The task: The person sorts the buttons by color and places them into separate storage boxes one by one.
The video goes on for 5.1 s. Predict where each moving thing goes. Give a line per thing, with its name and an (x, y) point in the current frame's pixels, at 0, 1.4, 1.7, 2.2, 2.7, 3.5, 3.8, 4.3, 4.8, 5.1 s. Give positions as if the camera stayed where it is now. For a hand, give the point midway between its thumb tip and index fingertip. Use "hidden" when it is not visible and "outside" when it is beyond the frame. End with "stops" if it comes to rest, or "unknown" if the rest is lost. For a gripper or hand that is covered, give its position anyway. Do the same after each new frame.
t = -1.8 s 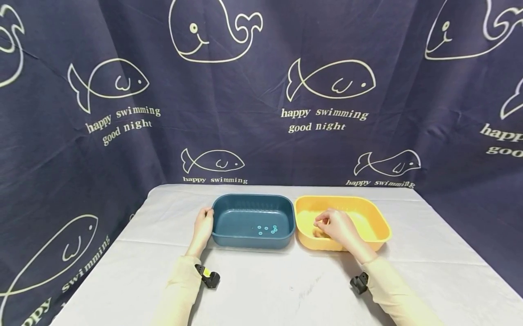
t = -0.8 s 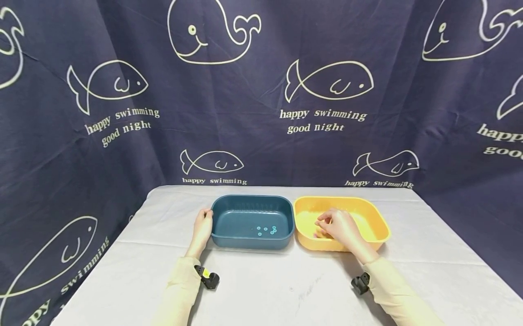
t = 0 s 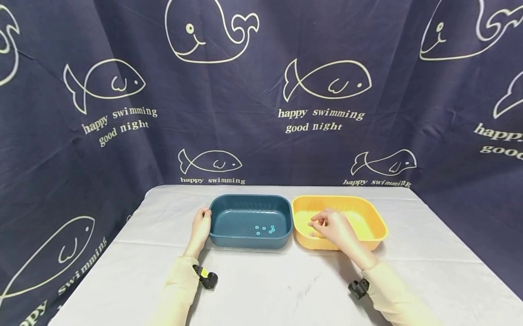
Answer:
right hand: (316, 225) (296, 246) (294, 253) (291, 261) (291, 270) (294, 290) stops

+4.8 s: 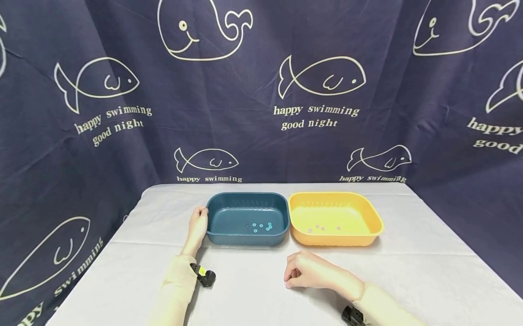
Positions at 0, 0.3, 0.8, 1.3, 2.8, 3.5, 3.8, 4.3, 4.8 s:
small lilac button: (286, 283) (285, 283) (284, 281) (282, 277) (288, 246) (293, 235) (298, 229) (303, 225) (310, 223)
right hand: (292, 287) (291, 286) (288, 280) (287, 275) (292, 246) (299, 236) (304, 230) (310, 226) (315, 223)

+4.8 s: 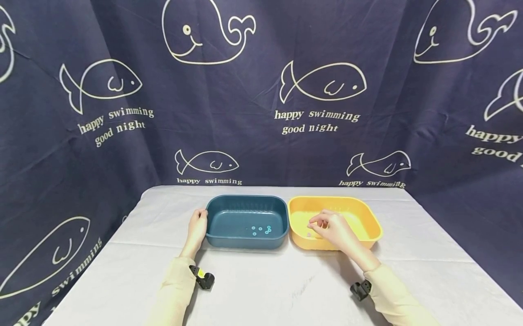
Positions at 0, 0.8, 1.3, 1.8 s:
small lilac button: (309, 226) (319, 224) (324, 223) (328, 221)
right hand: (315, 226) (325, 224) (331, 223) (334, 221)

